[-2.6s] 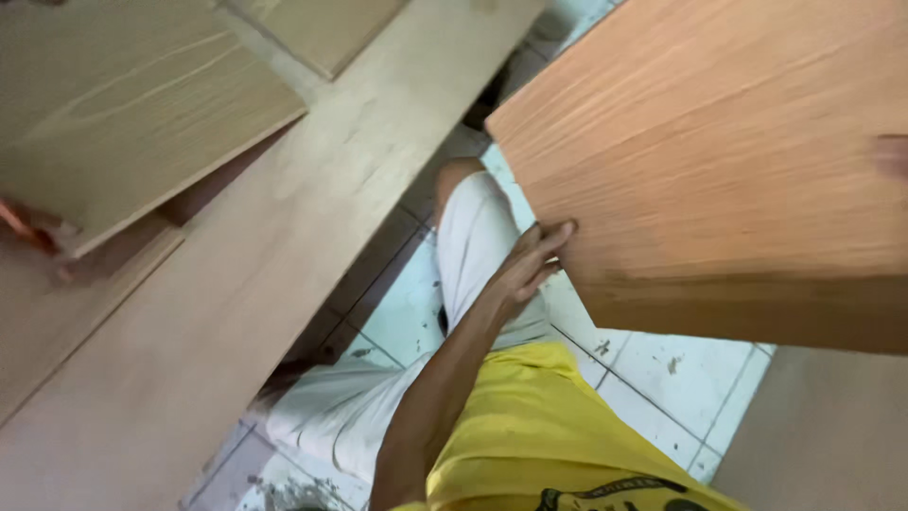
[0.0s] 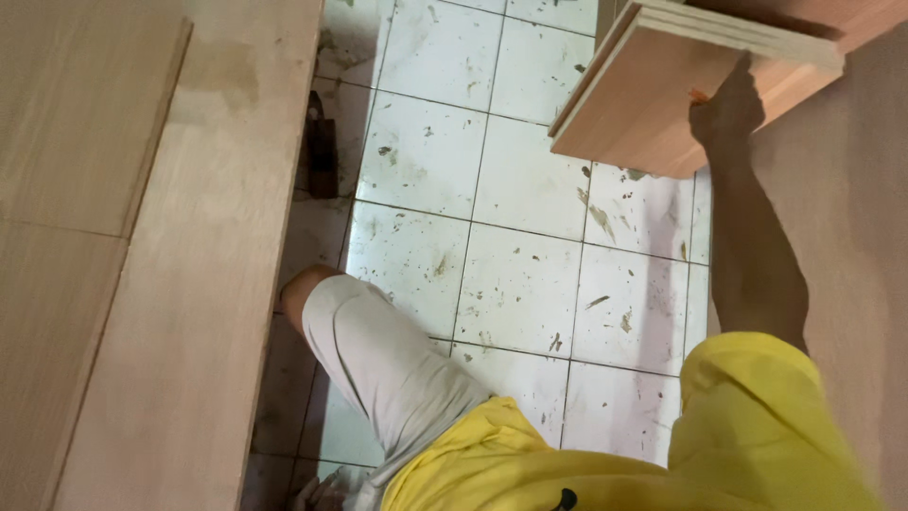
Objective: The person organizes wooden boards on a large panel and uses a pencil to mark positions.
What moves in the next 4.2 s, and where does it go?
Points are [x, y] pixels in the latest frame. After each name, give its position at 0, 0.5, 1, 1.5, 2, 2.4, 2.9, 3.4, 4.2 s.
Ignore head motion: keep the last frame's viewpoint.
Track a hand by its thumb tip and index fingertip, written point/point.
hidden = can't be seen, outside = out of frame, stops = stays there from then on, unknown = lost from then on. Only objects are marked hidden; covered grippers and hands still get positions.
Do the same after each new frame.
rectangular wooden board: [681, 99] [564, 163] stops
orange pencil: [698, 97] [541, 198] [386, 298] [343, 327] [338, 319] [329, 317] [319, 316] [297, 330] [293, 341]
right hand: [694, 95]/[757, 48] [581, 161]/[597, 144] [380, 307]/[392, 312] [338, 338]/[354, 331] [334, 328]/[354, 325] [325, 327]/[346, 323] [317, 331]/[335, 323] [295, 343]/[318, 339] [293, 355]/[312, 346]

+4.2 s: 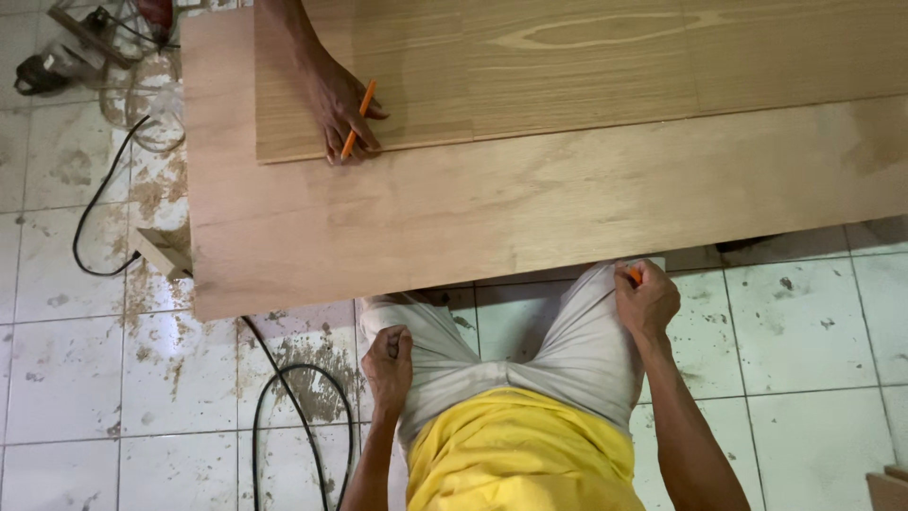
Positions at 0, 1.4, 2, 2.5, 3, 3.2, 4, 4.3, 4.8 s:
orange pencil: [634, 275] [642, 276] [656, 287] [662, 291] [660, 295] [662, 290] [665, 283] [663, 283] [658, 278]
left hand: [408, 340]/[409, 337] [475, 311]/[473, 299] [449, 192]/[431, 156] [440, 170]/[434, 144] [426, 132]/[433, 142] [464, 215]/[466, 212] [456, 234]/[457, 226] [437, 243]/[442, 232] [409, 242]/[411, 235]
right hand: [619, 279]/[633, 293] [625, 278]/[640, 291] [637, 286]/[651, 297] [645, 290]/[657, 302] [642, 291]/[654, 304] [645, 289]/[657, 302] [648, 285]/[658, 299] [645, 284]/[658, 294] [642, 278]/[653, 296]

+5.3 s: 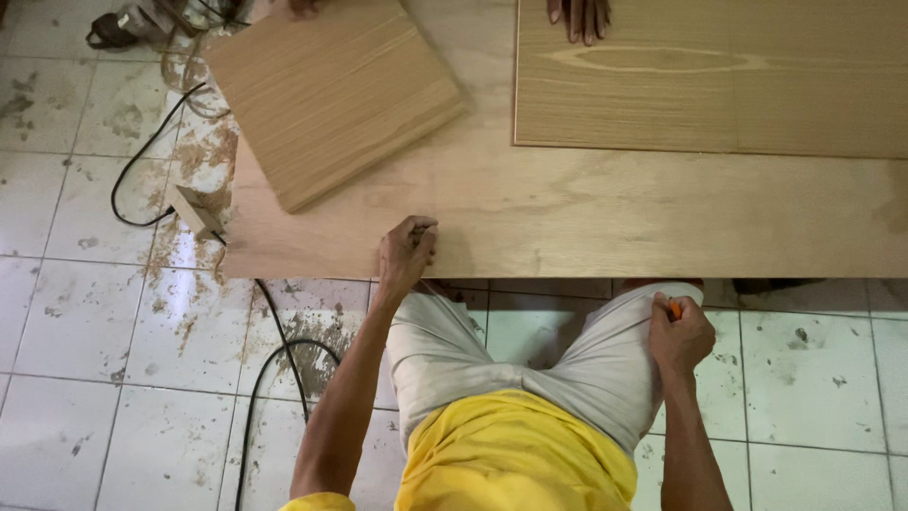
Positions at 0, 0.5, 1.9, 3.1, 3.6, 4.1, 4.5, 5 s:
left hand: [433, 238]/[437, 232] [324, 223]/[274, 227] [420, 335]/[422, 332] [415, 331]/[416, 328] stops

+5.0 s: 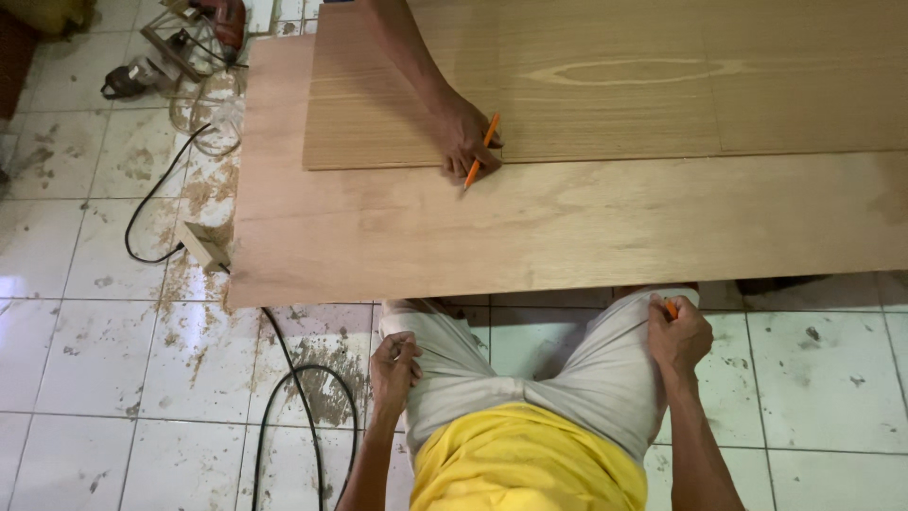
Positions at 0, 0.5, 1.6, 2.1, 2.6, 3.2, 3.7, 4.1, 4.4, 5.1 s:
orange pencil: [671, 308] [672, 310] [661, 220] [664, 226] [661, 217] [660, 220] [666, 230] [662, 221] [660, 213] [659, 211]
left hand: [411, 346]/[414, 343] [409, 347]/[412, 343] [426, 324]/[419, 349] [422, 348]/[401, 342] [428, 333]/[424, 350] [427, 342]/[425, 355] [423, 344]/[417, 340] [427, 323]/[424, 342] [424, 318]/[420, 329] [425, 323]/[418, 321]
right hand: [655, 310]/[663, 325] [652, 311]/[666, 322] [656, 217]/[666, 241] [658, 216]/[666, 239] [652, 213]/[665, 233] [659, 211]/[665, 236] [661, 219]/[668, 243] [653, 218]/[666, 239] stops

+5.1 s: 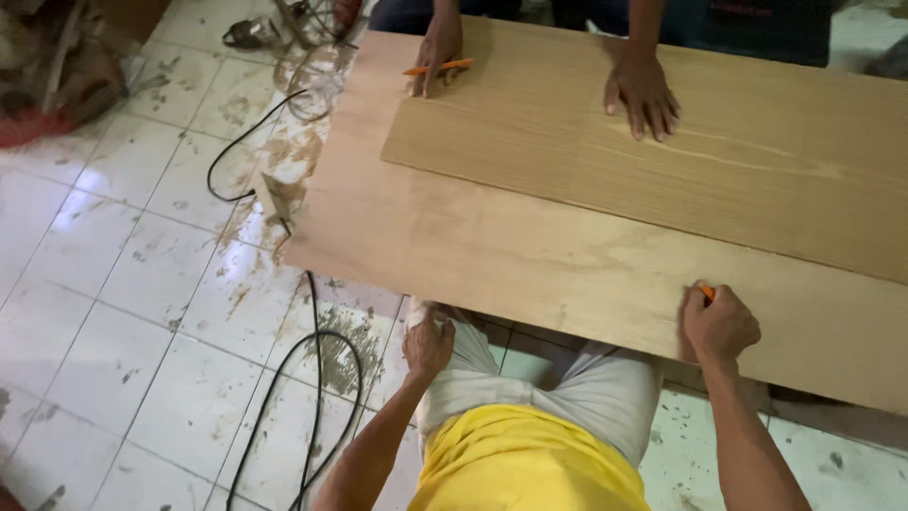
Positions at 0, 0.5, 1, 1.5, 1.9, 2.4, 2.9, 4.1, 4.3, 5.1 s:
orange pencil: [707, 291] [710, 293] [704, 289] [703, 293] [700, 294] [703, 295] [701, 295] [741, 273] [768, 256] [688, 304]
left hand: [449, 330]/[442, 326] [476, 346]/[450, 315] [477, 348]/[452, 320] [481, 345]/[455, 322] [485, 341]/[455, 318] [492, 336]/[462, 318] [493, 334]/[467, 316] [474, 338]/[448, 319] stops
right hand: [703, 290]/[711, 319] [703, 297]/[704, 304] [690, 292]/[703, 304] [689, 296]/[701, 303] [687, 297]/[701, 307] [696, 295]/[707, 308] [691, 296]/[703, 307] [738, 271]/[768, 255] [755, 262]/[812, 234] [682, 312]/[702, 296]

